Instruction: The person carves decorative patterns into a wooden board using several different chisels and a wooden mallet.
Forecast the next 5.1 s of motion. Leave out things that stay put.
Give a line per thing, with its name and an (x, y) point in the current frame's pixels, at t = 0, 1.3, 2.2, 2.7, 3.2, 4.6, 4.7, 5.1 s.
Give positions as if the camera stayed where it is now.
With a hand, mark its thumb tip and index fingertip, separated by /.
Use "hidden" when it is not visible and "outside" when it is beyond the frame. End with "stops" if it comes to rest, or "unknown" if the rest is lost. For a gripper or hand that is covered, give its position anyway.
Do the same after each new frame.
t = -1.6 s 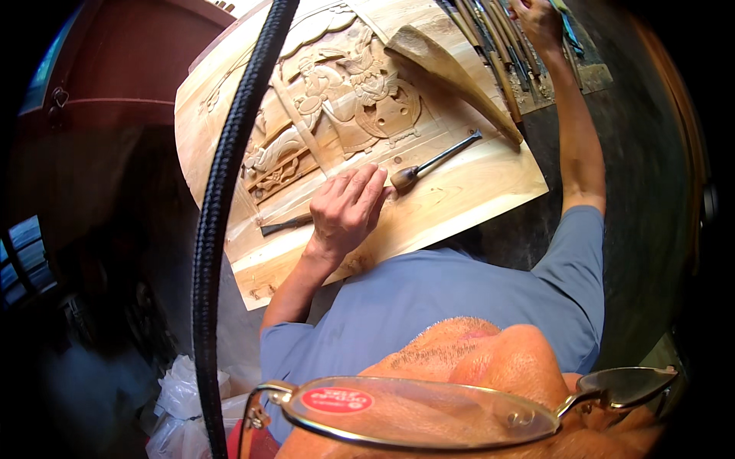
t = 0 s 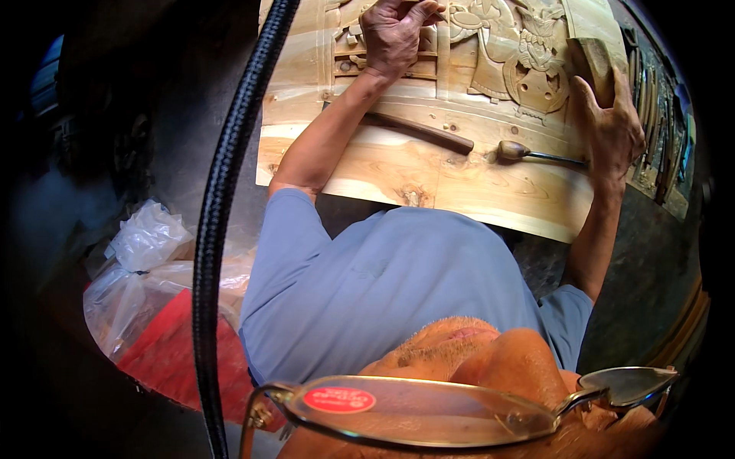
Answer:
wooden mallet: (598, 78) hidden (621, 32) (610, 30) (599, 29) (605, 33) (606, 33) (607, 41)
left hand: (424, 5)/outside (453, 12)/(448, 1) (455, 15)/(449, 6) (450, 13)/(450, 4) (455, 13)/(449, 4) (444, 29)/(447, 18) stops
right hand: (580, 76)/(615, 63) outside outside unknown

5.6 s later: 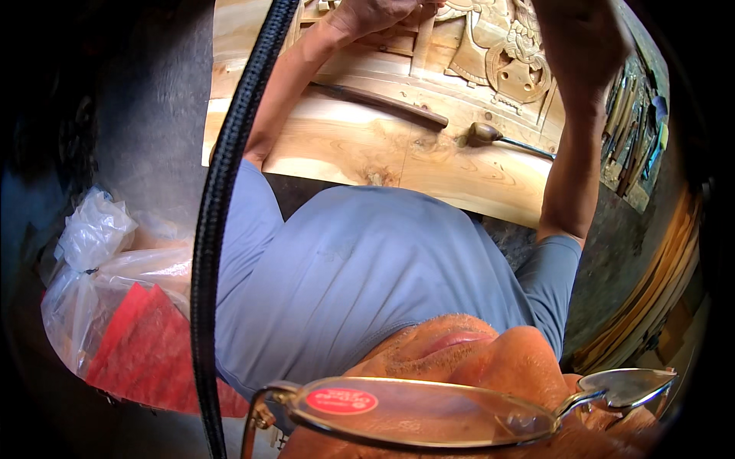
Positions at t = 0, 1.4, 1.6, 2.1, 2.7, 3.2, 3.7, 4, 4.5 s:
wooden mallet: hidden hidden (604, 59) (614, 66) (601, 58) (613, 83) stops
small short-handled chisel: hidden (436, 2) (442, 4) (453, 77) (470, 162) (459, 174) (460, 179) (603, 132) (619, 141)
left hand: (440, 1)/outside (434, 17)/(435, 8) (436, 21)/(430, 9) (438, 92)/(446, 79) (431, 154)/(447, 145) (425, 163)/(440, 154) (421, 164)/(449, 152) (430, 154)/(451, 154) (417, 143)/(439, 137)

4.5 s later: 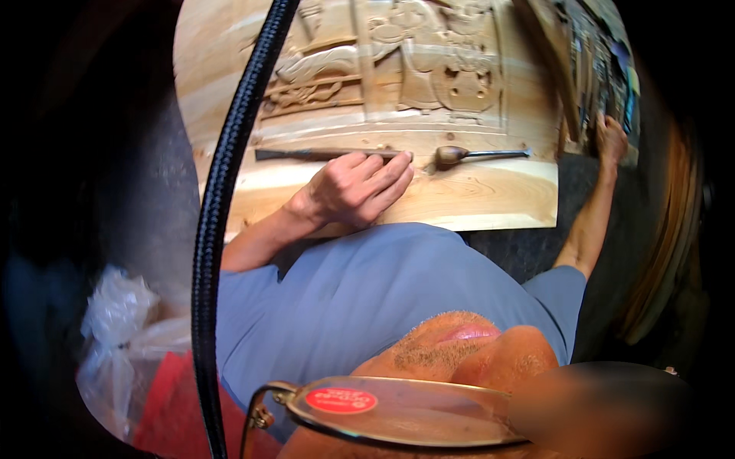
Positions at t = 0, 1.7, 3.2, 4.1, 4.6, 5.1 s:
bent chisel with bulb handle: (481, 154) (508, 102) (475, 57) (460, 47) (464, 82) (468, 80)
left hand: (387, 178)/(406, 166) (410, 182)/(426, 164) (464, 64)/(468, 27) (457, 54)/(475, 25) (471, 92)/(497, 74) (469, 91)/(486, 78)
right hand: (600, 112)/(603, 120) (507, 137)/(516, 119) (466, 57)/(469, 50) outside (507, 46)/(491, 39) (485, 98)/(484, 65)

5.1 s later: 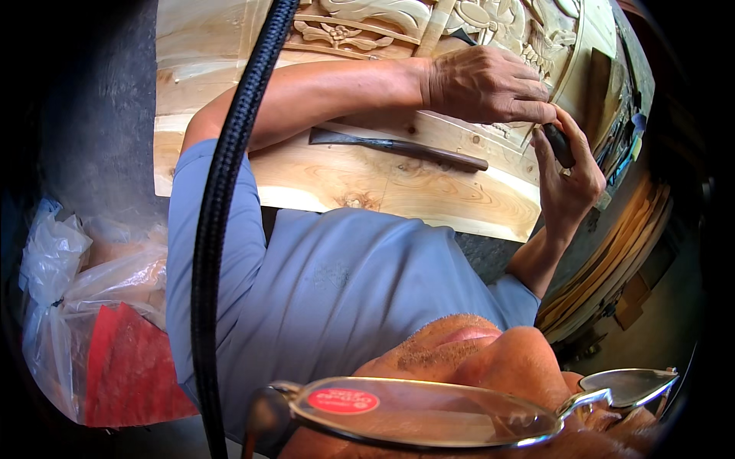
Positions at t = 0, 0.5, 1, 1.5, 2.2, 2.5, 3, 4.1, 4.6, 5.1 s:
wooden mallet: (597, 94) (597, 94) (597, 94) (597, 94) (597, 94) (597, 94) (597, 94) (648, 182) (643, 152) (631, 126)
bent chisel with bulb handle: (526, 101) (532, 93) (537, 89) (540, 78) (544, 72) (539, 70) (539, 70) (543, 66) (549, 65) (549, 64)
left hand: (526, 116)/(552, 119) (534, 102)/(558, 106) (536, 90)/(575, 98) (541, 81)/(582, 91) (539, 70)/(584, 81) (542, 75)/(587, 86) (537, 68)/(587, 82) (535, 71)/(583, 79) (538, 65)/(584, 79) (543, 66)/(587, 75)
right hand: (536, 130)/(555, 106) (543, 116)/(560, 94) (554, 106)/(570, 77) (565, 97)/(577, 64) unknown

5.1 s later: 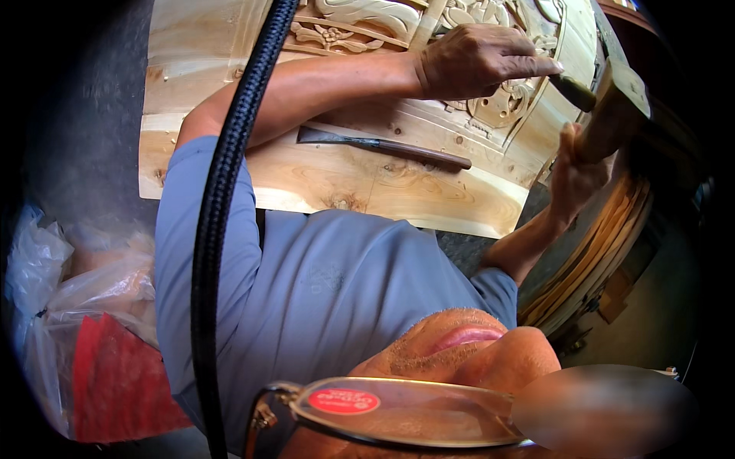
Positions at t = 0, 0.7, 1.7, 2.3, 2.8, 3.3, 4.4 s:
wooden mallet: (609, 120) (617, 118) (583, 116) stops
bent chisel with bulb handle: (531, 67) (535, 66) (514, 110) (481, 100) (484, 97) (491, 95) (500, 91)
left hand: (525, 68)/(567, 76) (522, 73)/(563, 79) (511, 118)/(533, 124) (503, 153)/(511, 113) (506, 145)/(503, 108) (515, 139)/(501, 105) (519, 143)/(515, 99)
right hand: (578, 128)/(585, 125) (579, 117)/(588, 120) (592, 163)/(594, 143) (484, 126)/(494, 115) (492, 121)/(497, 114) (495, 114)/(502, 108) (627, 231)/(620, 153)

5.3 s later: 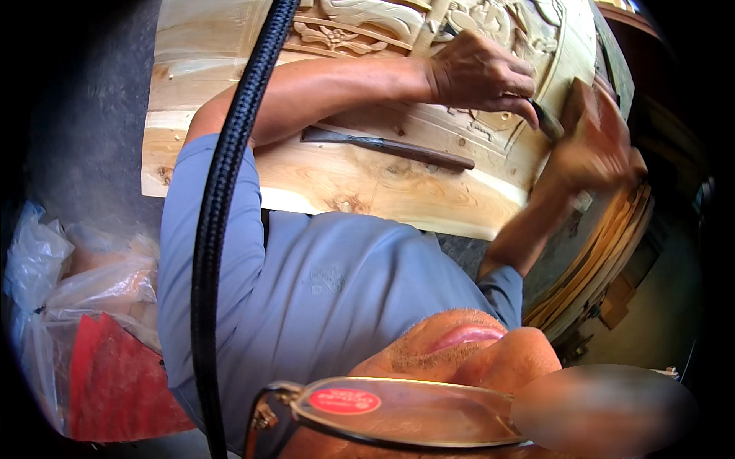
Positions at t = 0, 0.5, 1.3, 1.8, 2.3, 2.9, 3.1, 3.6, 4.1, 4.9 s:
bent chisel with bulb handle: (511, 87) (515, 102) (513, 93) (513, 82) (521, 140) (534, 135) (468, 132) (421, 110) (423, 113) (419, 117)
long flat chisel with dark red handle: (389, 146) (389, 146) (389, 146) (389, 146) (389, 146) (389, 146) (389, 146) (381, 147) (432, 150) (496, 163)
left hand: (531, 128)/(514, 91) (519, 133)/(531, 109) (522, 111)/(519, 94) (522, 97)/(519, 84) (499, 132)/(523, 135) (423, 152)/(454, 125) (431, 115)/(472, 94) (405, 83)/(428, 81) (408, 82)/(429, 80) (412, 98)/(431, 97)
right hand: (629, 151)/(583, 84) (593, 144)/(553, 90) (522, 99)/(531, 85) (536, 83)/(528, 73) (527, 160)/(534, 142) (526, 167)/(534, 134) (461, 163)/(484, 138) (450, 160)/(465, 141) (479, 168)/(482, 151) (401, 146)/(435, 109)

